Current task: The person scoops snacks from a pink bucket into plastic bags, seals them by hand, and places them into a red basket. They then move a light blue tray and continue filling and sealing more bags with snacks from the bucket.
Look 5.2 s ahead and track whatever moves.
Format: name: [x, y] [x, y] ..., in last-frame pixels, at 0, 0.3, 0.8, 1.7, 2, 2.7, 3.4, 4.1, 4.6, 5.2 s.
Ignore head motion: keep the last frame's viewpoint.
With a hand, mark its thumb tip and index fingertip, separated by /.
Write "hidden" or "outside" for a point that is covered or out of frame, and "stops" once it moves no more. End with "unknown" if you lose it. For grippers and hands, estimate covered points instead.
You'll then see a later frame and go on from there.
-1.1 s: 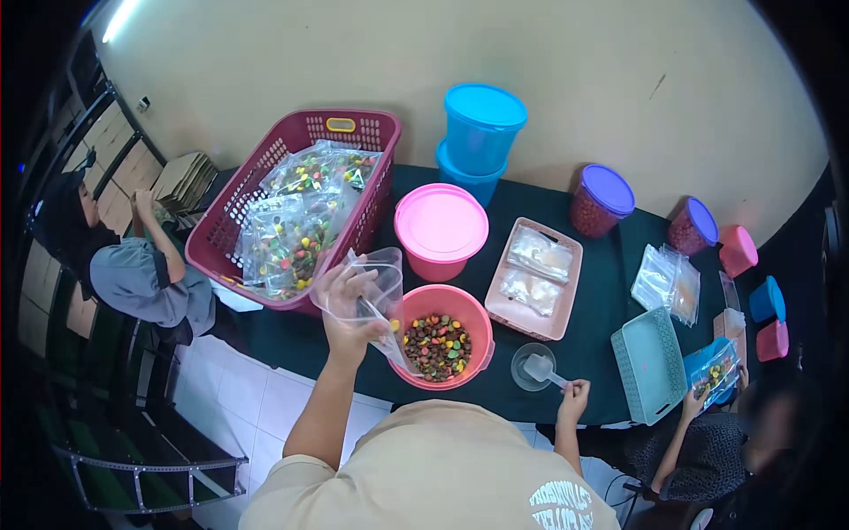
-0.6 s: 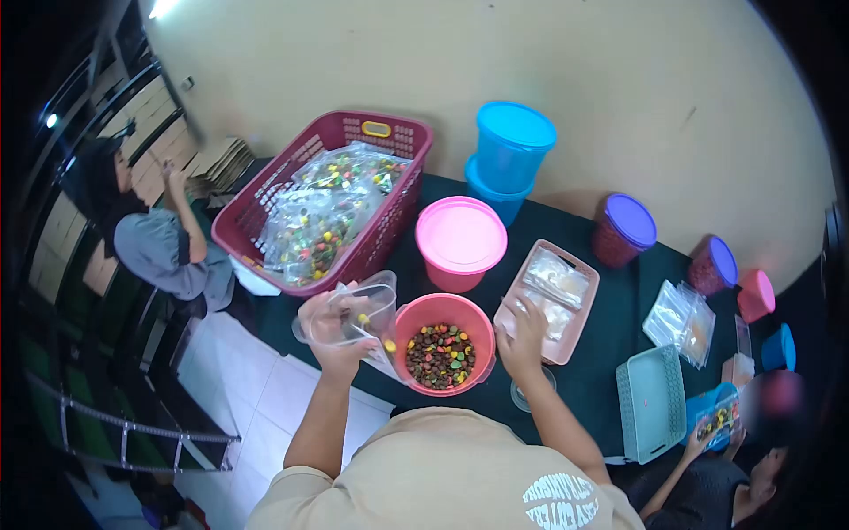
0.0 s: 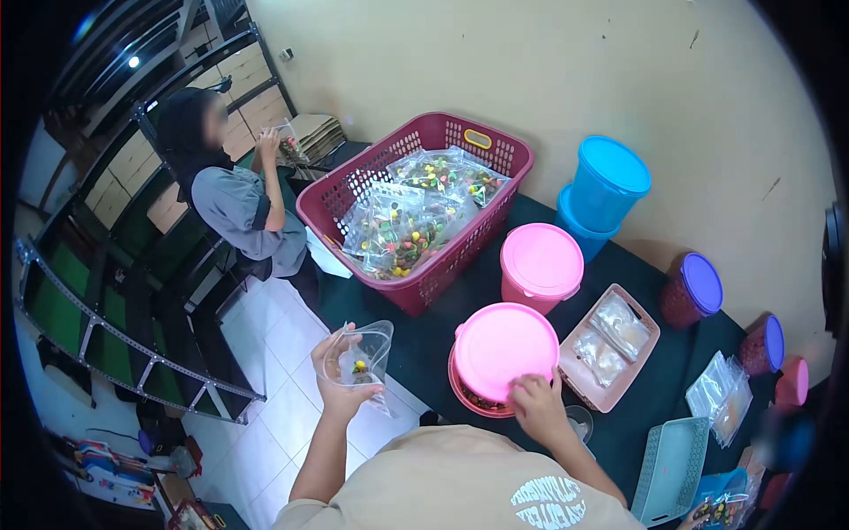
clear zip bag of snacks: [361, 364] [418, 324] [454, 292] [556, 424] [584, 435] [579, 435] [579, 443] [572, 439] [581, 437] [582, 441]
left hand: [390, 391]/[337, 335] [439, 358]/[404, 283] [472, 335]/[440, 254] [527, 404]/[536, 379] [548, 416]/[552, 409] [561, 433]/[559, 428] [567, 445]/[565, 437] [568, 441]/[568, 434] [559, 436]/[557, 431] [547, 432]/[544, 429]
right hand: [513, 403]/[513, 393] [515, 419]/[518, 413] [486, 420]/[487, 411] [589, 431]/[589, 401] [615, 444]/[616, 422] [596, 445]/[597, 437] [588, 453]/[593, 444] [572, 443]/[581, 432] [586, 440]/[595, 434] [618, 444]/[619, 438]

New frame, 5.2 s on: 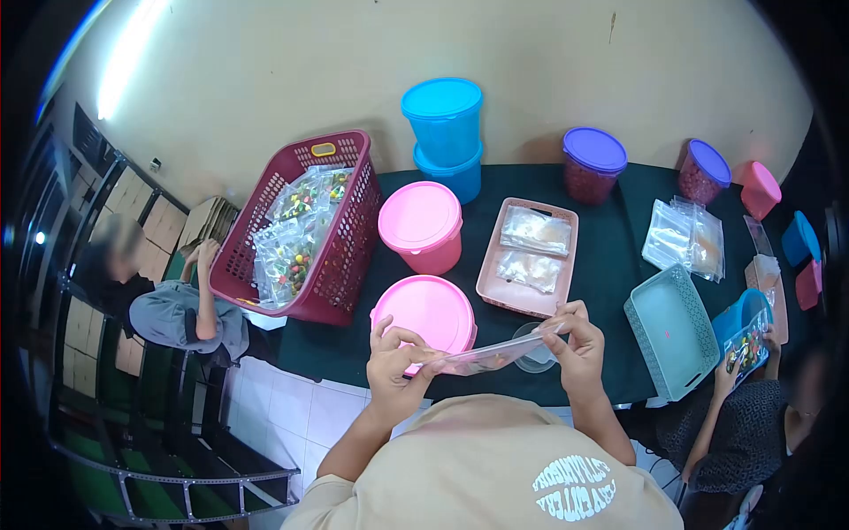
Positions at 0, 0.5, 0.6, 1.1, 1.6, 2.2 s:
clear zip bag of snacks: [491, 355] [487, 332] [496, 340] [477, 368] [469, 328] [488, 300]
left hand: [444, 362]/[441, 360] [479, 360]/[476, 322] [478, 361]/[484, 338] [458, 364]/[453, 362] [391, 302]/[396, 304] [441, 321]/[456, 317]
right hand: [538, 341]/[540, 334] [474, 373]/[467, 356] [478, 367]/[475, 353] [499, 358]/[503, 355] [493, 379]/[497, 310] [512, 332]/[509, 317]

